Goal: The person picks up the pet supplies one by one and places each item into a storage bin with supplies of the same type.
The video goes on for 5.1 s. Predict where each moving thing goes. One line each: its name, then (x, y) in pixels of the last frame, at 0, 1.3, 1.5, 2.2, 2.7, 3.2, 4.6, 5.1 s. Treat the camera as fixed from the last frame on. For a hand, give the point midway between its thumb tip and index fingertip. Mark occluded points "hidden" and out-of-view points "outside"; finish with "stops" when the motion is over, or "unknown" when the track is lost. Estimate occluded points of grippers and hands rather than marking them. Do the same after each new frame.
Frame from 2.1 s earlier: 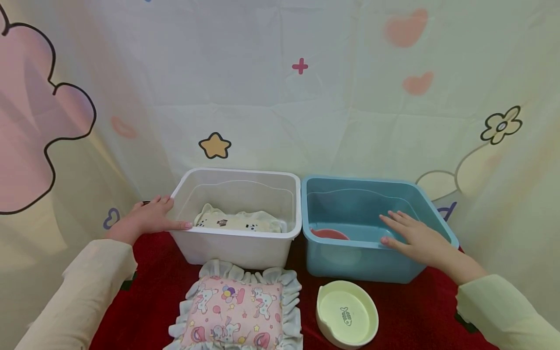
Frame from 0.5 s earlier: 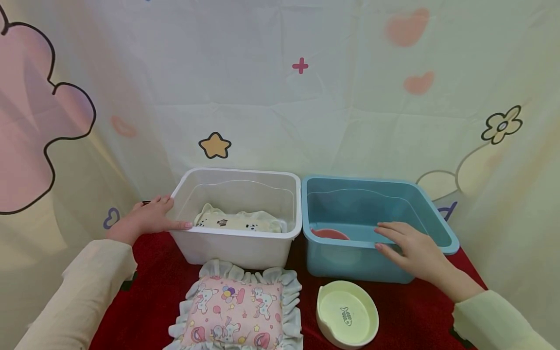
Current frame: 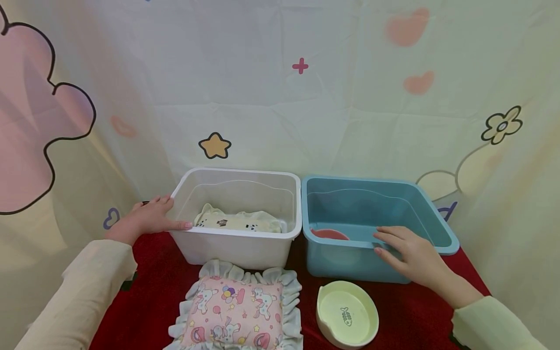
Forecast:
right hand: (372, 240) (368, 254) (366, 255) (364, 261) (364, 268) (359, 273) (359, 283) (359, 284)

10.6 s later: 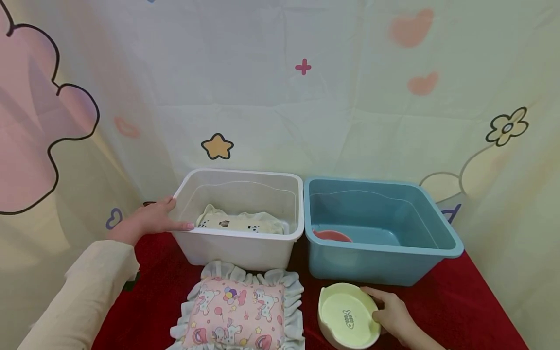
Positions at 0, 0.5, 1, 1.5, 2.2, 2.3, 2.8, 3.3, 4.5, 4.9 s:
pale yellow pet bowl with fishbone print: (349, 317) (351, 315) (353, 314) (354, 312) (356, 308) (356, 307) (357, 306) (360, 304) (364, 299) (365, 295)
right hand: (365, 296) (366, 293) (366, 292) (368, 289) (368, 282) (368, 282) (369, 280) (370, 276) (372, 270) (373, 265)

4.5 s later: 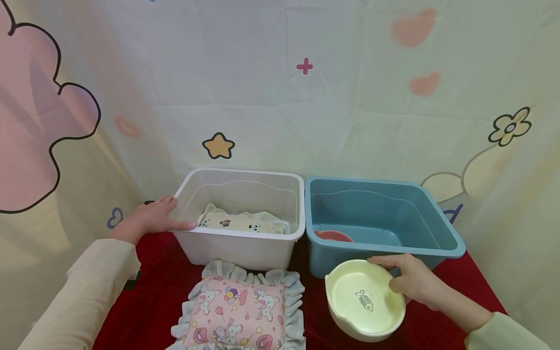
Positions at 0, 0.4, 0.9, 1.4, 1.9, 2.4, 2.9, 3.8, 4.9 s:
pale yellow pet bowl with fishbone print: (365, 299) (366, 296) (367, 290) (368, 286) (371, 281) (374, 272) (376, 265) (382, 254) (386, 238)
right hand: (374, 270) (374, 265) (374, 260) (376, 255) (378, 249) (383, 240) (385, 234) (391, 225) (396, 210)

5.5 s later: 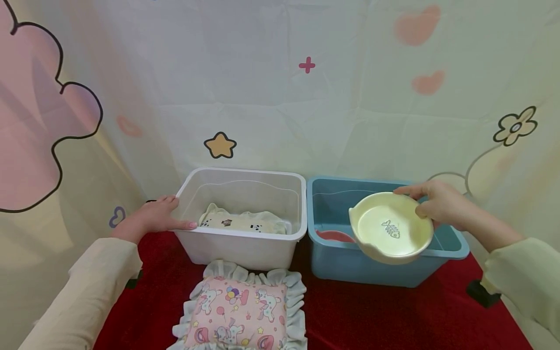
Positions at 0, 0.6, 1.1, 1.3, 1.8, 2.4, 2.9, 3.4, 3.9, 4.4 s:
pale yellow pet bowl with fishbone print: (391, 227) (390, 220) (387, 218) (387, 217) (387, 213) (387, 210) stops
right hand: (402, 202) (400, 194) (399, 193) (398, 192) (398, 189) stops

